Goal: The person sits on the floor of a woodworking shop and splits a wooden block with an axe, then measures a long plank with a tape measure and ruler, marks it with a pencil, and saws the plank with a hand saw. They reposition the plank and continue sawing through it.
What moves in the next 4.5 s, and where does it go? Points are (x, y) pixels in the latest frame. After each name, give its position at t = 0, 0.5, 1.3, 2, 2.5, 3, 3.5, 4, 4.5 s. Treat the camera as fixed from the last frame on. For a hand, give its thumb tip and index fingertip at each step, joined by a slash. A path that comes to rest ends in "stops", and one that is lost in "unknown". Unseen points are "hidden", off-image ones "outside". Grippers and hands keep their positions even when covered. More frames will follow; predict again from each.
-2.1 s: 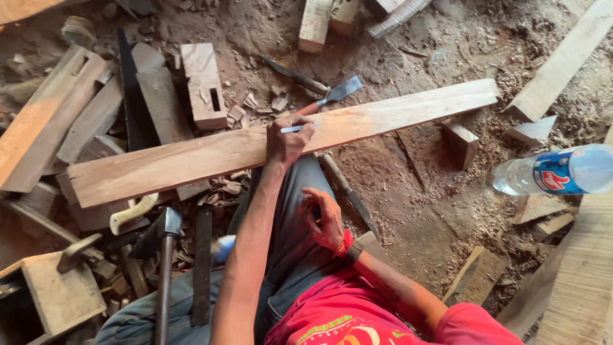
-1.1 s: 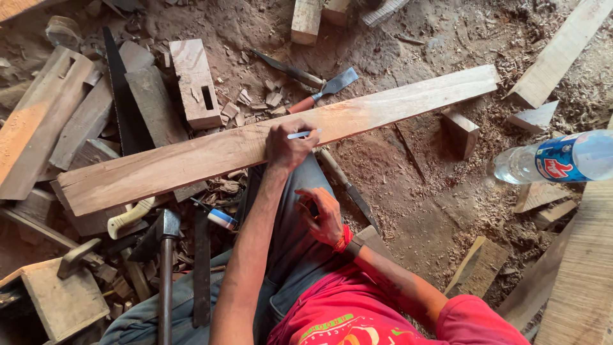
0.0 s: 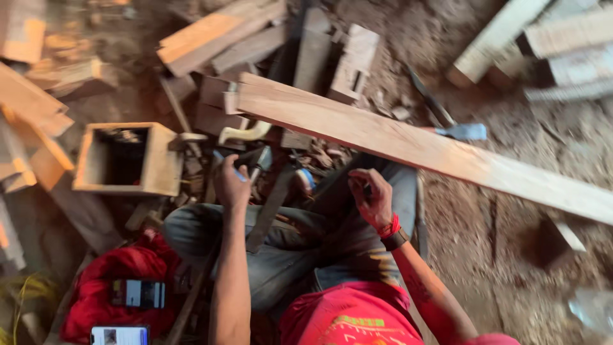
light blue pen: (227, 164) (249, 176) (299, 204) (317, 184) (358, 139) (353, 124) (347, 172) (314, 190) (314, 191)
metal try square: (271, 206) (288, 185) (316, 149) (338, 138) (374, 107) (365, 99) (371, 135) (342, 149) (340, 151)
left hand: (245, 164)/(237, 152) (288, 187)/(278, 173) (311, 190)/(296, 166) (334, 179)/(323, 158) (373, 130)/(362, 111) (365, 121)/(359, 103) (356, 157)/(355, 143) (329, 182)/(325, 167) (329, 185)/(325, 170)
right hand: (352, 182)/(352, 174) (340, 185)/(341, 183) (334, 141)/(341, 109) (358, 102)/(364, 85) (397, 67)/(402, 69) (386, 60)/(383, 48) (405, 84)/(404, 71) (368, 102)/(367, 78) (364, 104)/(363, 79)

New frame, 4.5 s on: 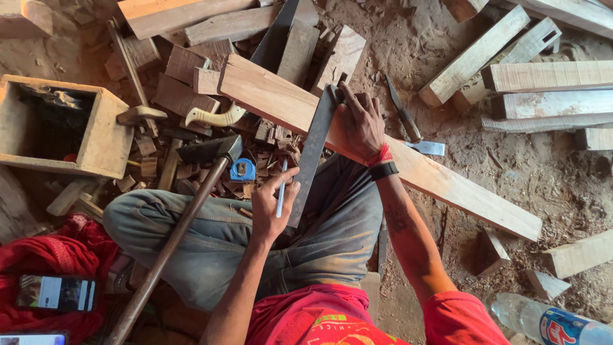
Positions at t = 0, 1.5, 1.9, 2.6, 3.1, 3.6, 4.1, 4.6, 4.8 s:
long wooden plank: (390, 155) (397, 161) (385, 159) (400, 178) (391, 173) stops
light blue pen: (282, 189) (265, 96) (203, 51) (204, 75) (186, 118) (188, 129) (195, 133) (270, 134) (310, 136)
metal try square: (314, 151) (297, 154) (345, 117) (355, 96) (345, 96) (342, 97) stops
left hand: (298, 184)/(295, 168) (276, 97)/(272, 93) (230, 34)/(223, 49) (216, 64)/(217, 66) (207, 112)/(203, 107) (209, 125)/(203, 118) (216, 133)/(212, 124) (277, 132)/(281, 115) (319, 126)/(318, 123)
right hand: (341, 108)/(343, 84) (329, 109)/(336, 86) (420, 115)/(417, 112) (345, 160)/(357, 138) (329, 170)/(338, 144) (330, 174)/(337, 148) (328, 174)/(335, 147) stops

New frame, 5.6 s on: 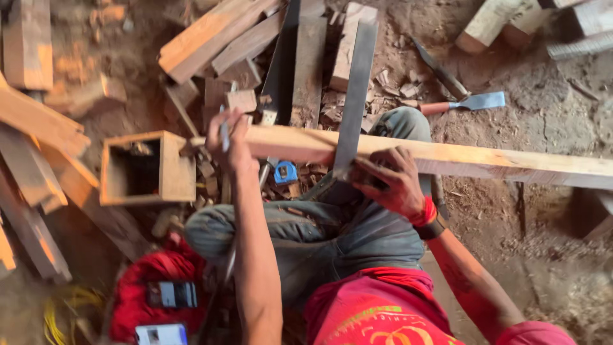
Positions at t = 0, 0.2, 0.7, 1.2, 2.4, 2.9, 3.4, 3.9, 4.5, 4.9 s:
long wooden plank: (431, 158) (443, 151) (437, 147) (439, 147) (448, 149) (444, 136) (465, 89) (441, 79) (456, 102) (451, 107)
light blue pen: (224, 132) (220, 110) (236, 126) (232, 133) (284, 227) (295, 195) hidden hidden hidden hidden
metal try square: (355, 101) (366, 104) (354, 97) (352, 95) (274, 161) (276, 166) (277, 125) (268, 113) (277, 130) (277, 130)
wooden marking gauge: (188, 127) (188, 127) (188, 127) (188, 127) (188, 127) (188, 127) (188, 127) (188, 127) (173, 132) (281, 106)
left hand: (243, 114)/(230, 110) (243, 116)/(228, 102) (255, 123)/(245, 110) (247, 128)/(238, 115) (305, 210)/(303, 207) (304, 181)/(300, 176) (296, 148)/(284, 138) (284, 152)/(270, 134) (213, 140)/(200, 138) (314, 82)/(286, 88)
right hand: (358, 184)/(358, 158) (365, 187)/(367, 160) (363, 176)/(362, 152) (363, 175)/(362, 152) (334, 230)/(326, 220) (389, 145)/(386, 103) (407, 90)/(404, 64) (390, 80)/(397, 47) (380, 97)/(395, 81) (370, 102)/(384, 83)

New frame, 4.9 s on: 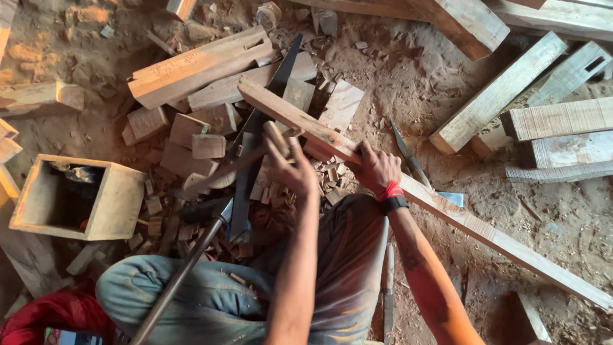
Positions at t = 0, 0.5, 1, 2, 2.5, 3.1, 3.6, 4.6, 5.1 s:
long wooden plank: (417, 192) (412, 197) (409, 198) (410, 195) (409, 196) (411, 196) (416, 196) (384, 198) (416, 194)
wooden marking gauge: (254, 158) (281, 166) (249, 153) (295, 168) (296, 170) (296, 169) (301, 163) (187, 65) (252, 165)
left hand: (294, 137)/(266, 134) (303, 136)/(277, 135) (285, 121)/(269, 116) (320, 129)/(280, 128) (328, 135)/(287, 134) (326, 135)/(286, 131) (328, 123)/(287, 122) (213, 75)/(191, 54) (240, 188)/(222, 169)
right hand: (346, 164)/(361, 150) (342, 171)/(356, 158) (345, 171)/(357, 161) (346, 167)/(357, 159) (350, 169)/(361, 160) (349, 171)/(361, 164) (355, 163)/(366, 155) (378, 198)/(400, 196) (414, 185)/(421, 166)

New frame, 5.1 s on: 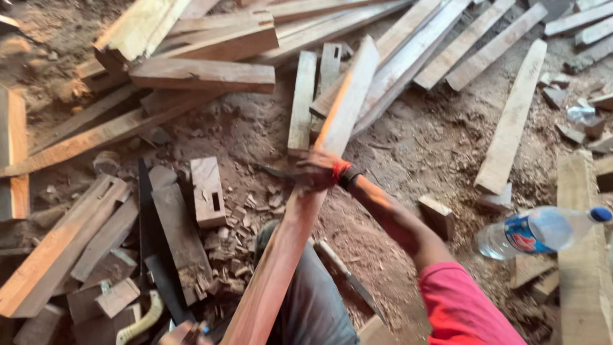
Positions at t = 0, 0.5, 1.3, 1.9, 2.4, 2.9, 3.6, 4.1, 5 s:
long wooden plank: (308, 196) (333, 182) (314, 201) (315, 192) (318, 186) (316, 193) (334, 164) (338, 142) (307, 196)
wooden marking gauge: (150, 276) (259, 305) (255, 281) (263, 255) (285, 193) (270, 242) (42, 330) (33, 343) outside
left hand: (168, 307)/(141, 306) (262, 308)/(256, 297) (302, 305)/(276, 275) (306, 275)/(288, 244) (321, 217)/(302, 191) (313, 268)/(291, 235) (120, 295)/(96, 283) (153, 291)/(110, 289) outside/(184, 333)
right hand: (305, 191)/(298, 176) (313, 225)/(303, 225) (305, 246)/(287, 246) (302, 241)/(283, 242) (302, 236)/(288, 232) (305, 242)/(289, 237) (316, 208)/(297, 204) (317, 211)/(298, 206) (340, 147)/(316, 152)

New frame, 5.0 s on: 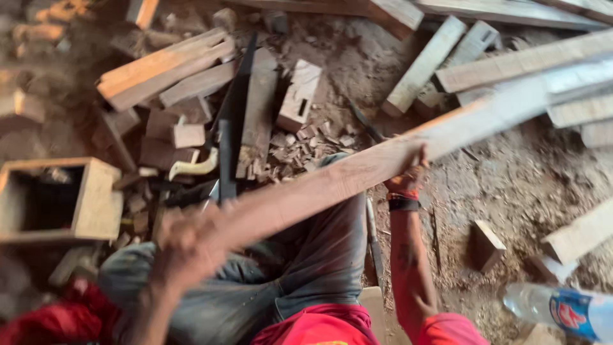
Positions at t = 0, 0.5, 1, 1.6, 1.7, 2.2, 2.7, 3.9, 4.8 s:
long wooden plank: (383, 161) (394, 122) (379, 125) (364, 132) (362, 129) (363, 125) (354, 124) (353, 132) (353, 132)
hand saw with cream handle: (233, 107) (233, 107) (233, 107) (233, 107) (233, 107) (203, 119) (125, 120) (247, 106) (244, 100)
short wooden block with mortise slot: (299, 95) (300, 102) (268, 116) (263, 114) stops
left hand: (226, 244)/(229, 205) (320, 127)/(289, 82) (287, 131)/(247, 106) (224, 158)/(201, 134) (212, 166)/(198, 137) (176, 181)/(171, 169) (154, 172)/(140, 169) (258, 172)/(250, 162) (252, 174)/(247, 163)
right hand: (434, 137)/(405, 129) (462, 149)/(438, 137) (454, 140)/(436, 129) (383, 124)/(384, 129) (359, 122)/(382, 120) (304, 122)/(290, 92) (294, 121)/(277, 84) (264, 136)/(266, 92) (261, 135)/(263, 91)

